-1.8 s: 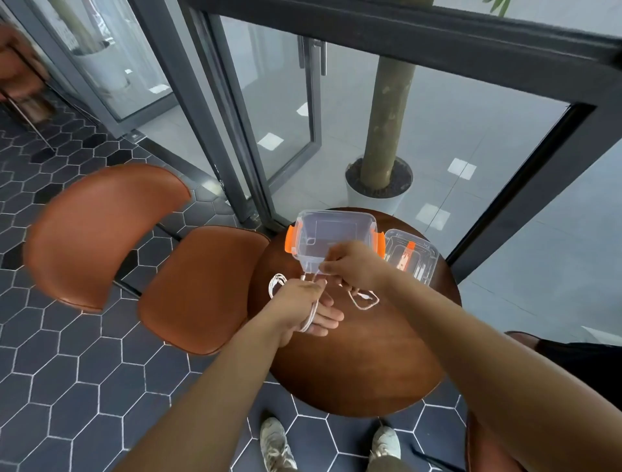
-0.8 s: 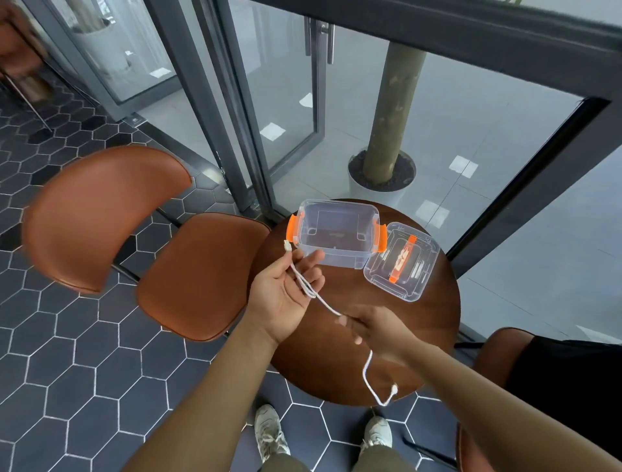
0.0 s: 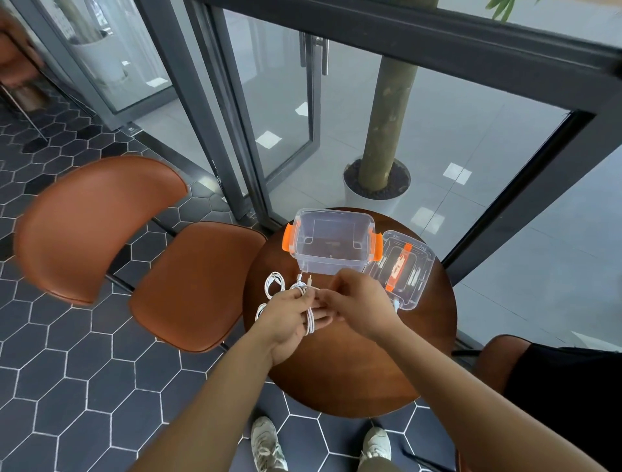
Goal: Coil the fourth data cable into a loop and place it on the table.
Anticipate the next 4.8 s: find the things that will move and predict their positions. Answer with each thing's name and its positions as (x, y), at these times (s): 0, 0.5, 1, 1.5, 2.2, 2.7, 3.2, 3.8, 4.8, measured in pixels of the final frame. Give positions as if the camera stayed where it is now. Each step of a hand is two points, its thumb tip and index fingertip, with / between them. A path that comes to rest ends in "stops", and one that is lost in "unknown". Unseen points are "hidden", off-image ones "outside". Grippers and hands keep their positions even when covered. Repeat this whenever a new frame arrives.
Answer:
white data cable: (309, 311) (300, 293) (314, 300) (306, 303) (308, 297) (305, 289) (318, 269) (338, 276) (342, 284)
left hand: (312, 291)/(329, 299) (286, 265)/(300, 269) (308, 273)/(320, 286) (312, 283)/(328, 296) (307, 272)/(329, 279) (302, 261)/(323, 263) (303, 253)/(314, 259) (323, 275)/(329, 284) (327, 286)/(335, 296)
right hand: (321, 289)/(331, 296) (320, 316)/(323, 326) (341, 298)/(347, 298) (327, 259)/(325, 272) (333, 260)/(329, 257) (325, 304)/(321, 307) (332, 277)/(320, 284) (351, 277)/(361, 276) (344, 286)/(340, 279)

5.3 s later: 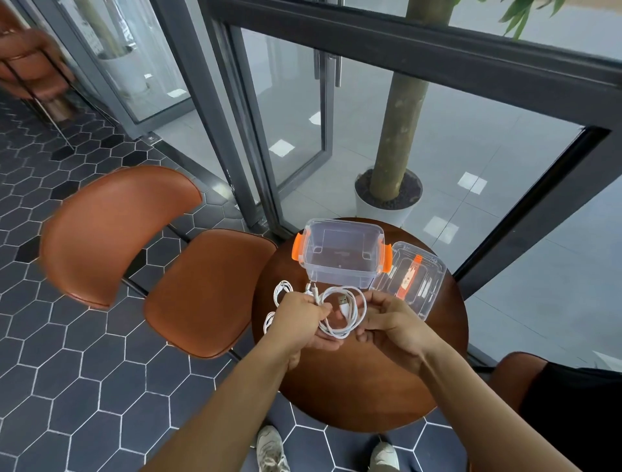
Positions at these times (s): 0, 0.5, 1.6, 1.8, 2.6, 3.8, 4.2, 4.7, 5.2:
white data cable: (340, 310) (343, 309) (334, 306) (332, 308) (323, 308) (320, 308) (323, 311) (329, 312) (338, 313)
left hand: (328, 308)/(331, 312) (327, 308)/(331, 317) (318, 301)/(314, 282) (311, 307)/(310, 283) (304, 290)/(314, 280) (309, 306)/(307, 291) (308, 310)/(310, 295) (309, 308)/(314, 296) (304, 319)/(308, 307)
right hand: (352, 325)/(346, 307) (345, 309)/(355, 288) (346, 305)/(349, 294) (342, 306)/(346, 295) (335, 302)/(335, 296) (325, 307)/(329, 290) (330, 307)/(331, 292) (343, 307)/(341, 297) (352, 310)/(349, 303)

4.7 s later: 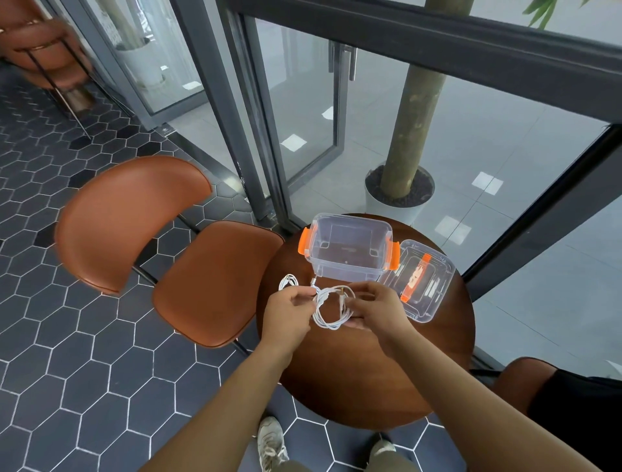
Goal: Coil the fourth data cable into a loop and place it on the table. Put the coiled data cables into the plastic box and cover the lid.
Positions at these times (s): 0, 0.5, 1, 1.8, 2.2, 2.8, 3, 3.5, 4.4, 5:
white data cable: (332, 307) (340, 309) (319, 295) (318, 286) (322, 278) (349, 262) (360, 257) (366, 238) (357, 256) (357, 251)
white data cable: (271, 314) (271, 314) (271, 314) (279, 315) (273, 308) (302, 249) (317, 239) (333, 233) (341, 253) (337, 256)
left hand: (312, 302)/(317, 290) (307, 313)/(311, 301) (269, 327)/(275, 319) (269, 322)/(267, 320) (265, 315)/(266, 312) (293, 252)/(294, 248) (310, 241)/(310, 239) (323, 229)/(322, 226) (327, 241)/(333, 245) (337, 243)/(341, 242)
right hand: (347, 303)/(345, 292) (355, 306)/(353, 299) (332, 294)/(331, 288) (329, 284)/(331, 280) (333, 277)/(334, 273) (362, 264)/(364, 259) (371, 259)/(374, 256) (373, 235)/(375, 232) (364, 249)/(360, 247) (363, 243)/(362, 244)

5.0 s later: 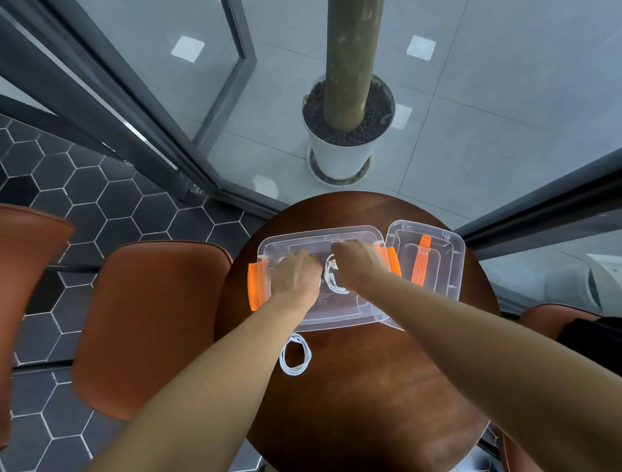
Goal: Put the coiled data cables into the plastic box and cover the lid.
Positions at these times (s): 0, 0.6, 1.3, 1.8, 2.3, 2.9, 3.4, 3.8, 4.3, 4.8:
white data cable: (259, 362) (259, 362) (259, 362) (256, 352) (258, 349) (240, 363) (233, 334) (301, 290) (316, 277) (313, 284)
white data cable: (295, 354) (295, 354) (295, 354) (292, 353) (295, 353) (290, 371) (293, 330) (342, 282) (339, 276) (336, 280)
left hand: (305, 272)/(309, 263) (295, 294)/(288, 269) (241, 362)/(232, 350) (246, 349)/(238, 346) (244, 345)/(239, 344) (225, 365)/(223, 362) (216, 334)/(209, 327) (290, 279)/(282, 277) (296, 264)/(299, 250) (294, 273)/(297, 265)
right hand: (344, 264)/(340, 261) (341, 283)/(326, 269) (297, 355)/(293, 354) (298, 352)/(308, 346) (312, 351)/(310, 348) (302, 366)/(303, 362) (306, 323)/(311, 318) (353, 271)/(357, 273) (363, 265)/(353, 262) (349, 269)/(343, 256)

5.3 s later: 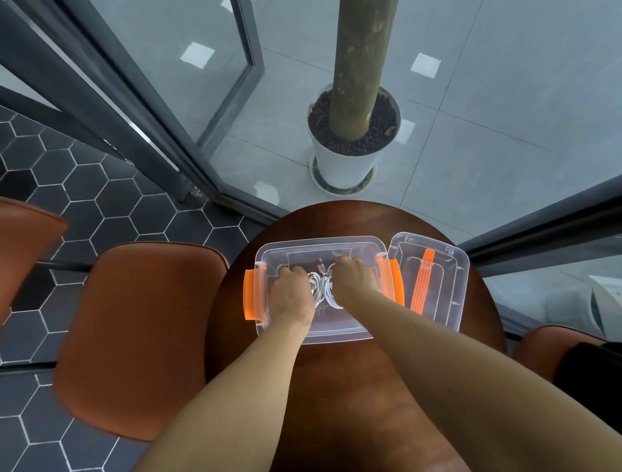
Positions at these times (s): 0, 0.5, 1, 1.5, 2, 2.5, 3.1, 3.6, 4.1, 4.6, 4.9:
clear lid with orange handle: (424, 286) (424, 286) (424, 286) (424, 286) (424, 286) (418, 290) (454, 300) (484, 302) (371, 287) (324, 291) (318, 282)
left hand: (298, 283)/(297, 271) (311, 284)/(306, 262) (332, 296)/(320, 269) (400, 314)/(392, 279) (471, 361)/(462, 337) (417, 359)/(405, 318) (458, 383)/(450, 328) (462, 384)/(497, 357) (322, 349)/(339, 346) (244, 307)/(245, 291) (248, 287)/(255, 280)
right hand: (345, 278)/(343, 266) (350, 275)/(340, 263) (362, 292)/(355, 277) (429, 313)/(416, 299) (487, 347)/(485, 336) (458, 338)/(457, 337) (488, 340)/(489, 348) (540, 332)/(547, 356) (458, 289)/(471, 265) (395, 305)/(399, 305) (381, 301)/(392, 273)

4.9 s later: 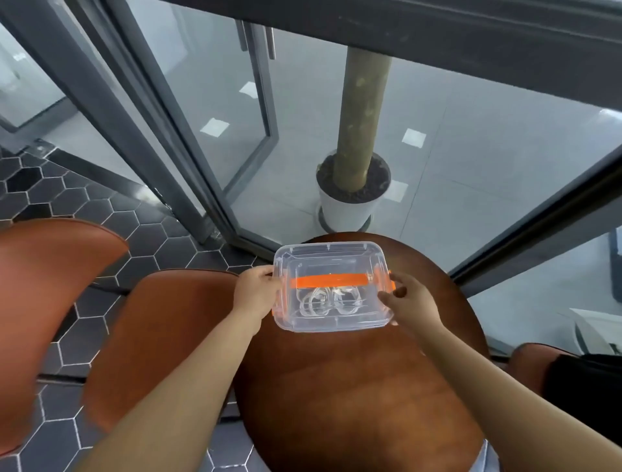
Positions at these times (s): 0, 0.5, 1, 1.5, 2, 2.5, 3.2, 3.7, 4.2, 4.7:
left hand: (282, 280)/(289, 272) (289, 279)/(293, 289) (292, 284)/(288, 277) (285, 294)/(262, 294) (300, 294)/(288, 297) (305, 299)/(285, 275) (350, 306)/(336, 265) (350, 306)/(336, 265) (350, 305)/(335, 265) (332, 294)/(313, 262)
right hand: (379, 292)/(387, 274) (381, 290)/(387, 275) (379, 301)/(387, 285) (379, 286)/(396, 280) (379, 289)/(385, 300) (377, 289)/(386, 296) (374, 290)/(384, 274) (368, 296)/(384, 272) (375, 300)/(381, 270) (369, 294)/(372, 265)

